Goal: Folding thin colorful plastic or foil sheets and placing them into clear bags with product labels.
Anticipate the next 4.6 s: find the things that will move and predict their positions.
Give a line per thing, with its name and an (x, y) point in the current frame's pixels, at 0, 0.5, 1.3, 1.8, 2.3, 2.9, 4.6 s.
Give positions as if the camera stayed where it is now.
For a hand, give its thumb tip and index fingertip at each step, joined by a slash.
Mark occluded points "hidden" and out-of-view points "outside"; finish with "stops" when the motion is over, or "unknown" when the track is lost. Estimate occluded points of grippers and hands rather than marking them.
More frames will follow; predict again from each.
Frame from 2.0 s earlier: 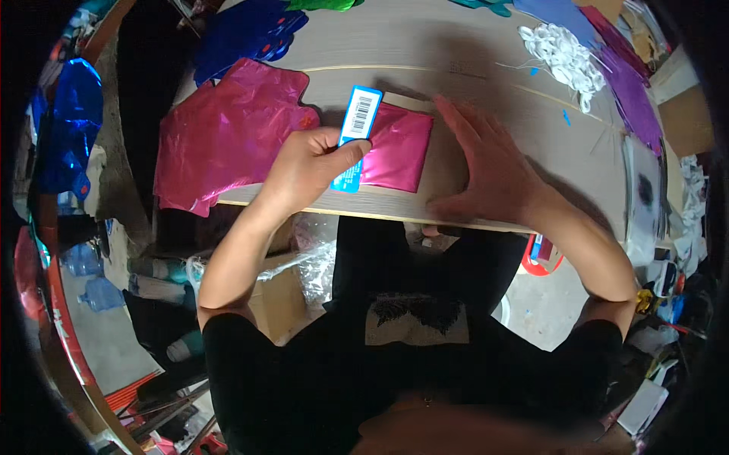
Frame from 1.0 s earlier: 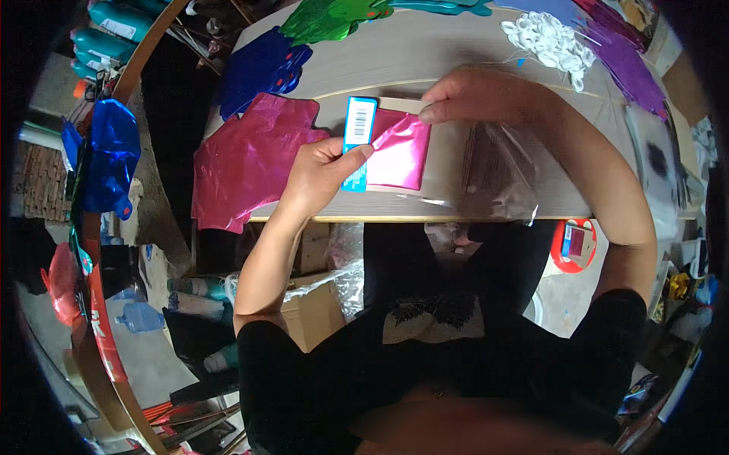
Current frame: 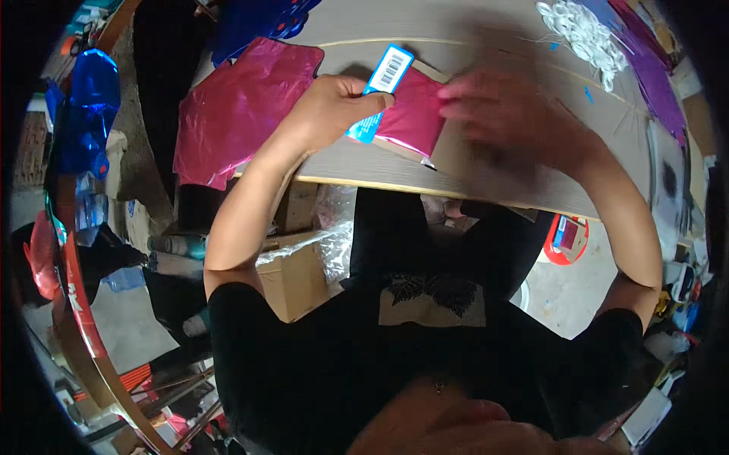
folded pink foil on cardboard card with blue barcode label: (407, 110) (408, 114) (418, 115) (423, 118) (444, 110) (454, 109) (442, 89)
clear plastic bag: (490, 162) (490, 168) (492, 160) (491, 161) (518, 160) (518, 149) (495, 108)
left hand: (388, 101)/(380, 113) (397, 104)/(388, 110) (400, 106)/(390, 119) (405, 110)/(399, 118) (417, 101)/(421, 100) (427, 95)/(431, 96) (407, 85)/(409, 85)
right hand: (472, 127)/(447, 100) (457, 139)/(457, 127) (453, 174)/(470, 77) (450, 175)/(465, 76) (491, 100)/(487, 98) (490, 88)/(482, 78) unknown

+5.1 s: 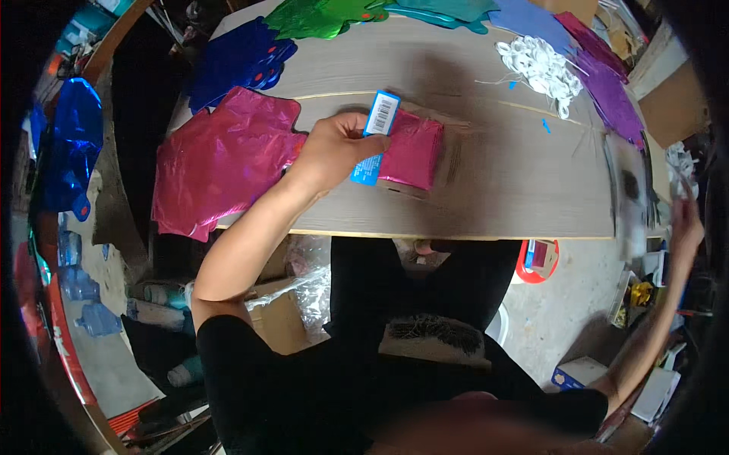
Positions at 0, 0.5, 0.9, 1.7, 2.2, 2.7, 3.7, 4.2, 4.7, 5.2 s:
folded pink foil on cardboard card with blue barcode label: (407, 148) (389, 152) (404, 152) (398, 166) (407, 167) (404, 170) (410, 183) (421, 164) (416, 168) (425, 162)
clear plastic bag: (450, 159) (441, 168) (458, 156) (434, 166) (438, 172) (430, 176) (444, 191) (446, 173) (444, 171) (452, 162)
left hand: (378, 143)/(377, 139) (366, 149)/(367, 139) (383, 150)/(386, 139) (383, 163)/(369, 131) (385, 178)/(377, 160) (365, 211)/(381, 161) (365, 207)/(378, 169) (362, 166)/(393, 158) (369, 174)/(393, 167) (378, 176)/(402, 169)
right hand: (669, 197)/(673, 178) (521, 298)/(522, 272) (419, 195)/(424, 101) (408, 203)/(384, 133) (416, 165)/(398, 135) (410, 142)/(400, 141) (404, 174)/(402, 164) unknown

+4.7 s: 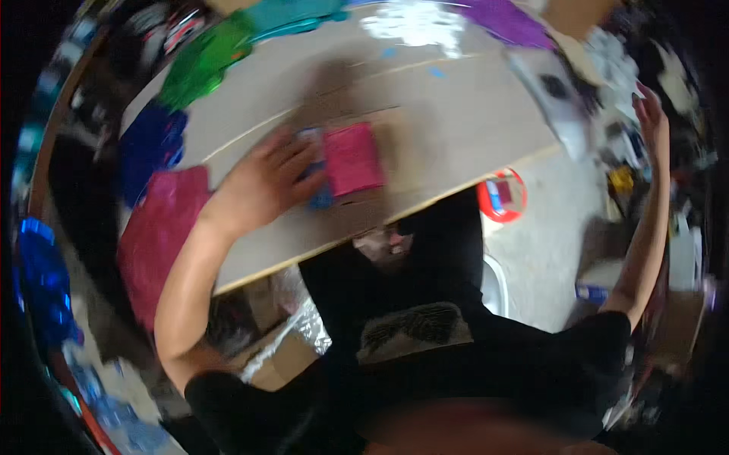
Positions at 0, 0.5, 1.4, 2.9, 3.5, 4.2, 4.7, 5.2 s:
clear plastic bag: (376, 154) (377, 142) (370, 136) (379, 159) (385, 172) (388, 170) (382, 173) (386, 175)
left hand: (305, 184)/(324, 168) (313, 182)/(331, 167) (319, 182)/(333, 164) (307, 191)/(320, 172) (319, 200)/(318, 173) (322, 193)/(322, 162) (322, 195)/(326, 164) (318, 184)/(325, 159)
right hand: (662, 119)/(659, 105) (398, 190)/(375, 160) (391, 177)/(365, 154) (357, 134)/(341, 134) (353, 137)/(340, 138) (358, 141)/(341, 140) (354, 141)/(339, 138) (359, 152)/(351, 145)

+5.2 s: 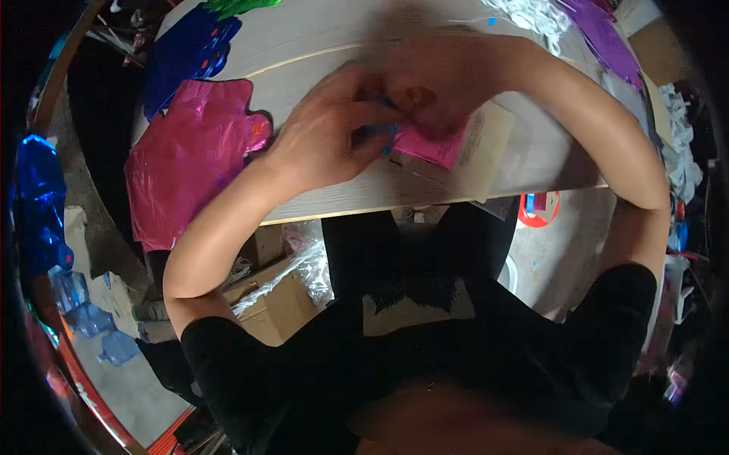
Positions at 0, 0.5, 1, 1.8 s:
folded pink foil on cardboard card with blue barcode label: (426, 139) (420, 136) (390, 95) (379, 86)
clear plastic bag: (458, 154) (458, 152) (434, 111) (415, 86)
left hand: (380, 141)/(396, 115) (384, 128)/(376, 95) (356, 114)/(363, 79) (351, 75)/(348, 60)
right hand: (433, 117)/(425, 107) (407, 108)/(405, 92) (397, 120)/(412, 46) (399, 129)/(387, 26)

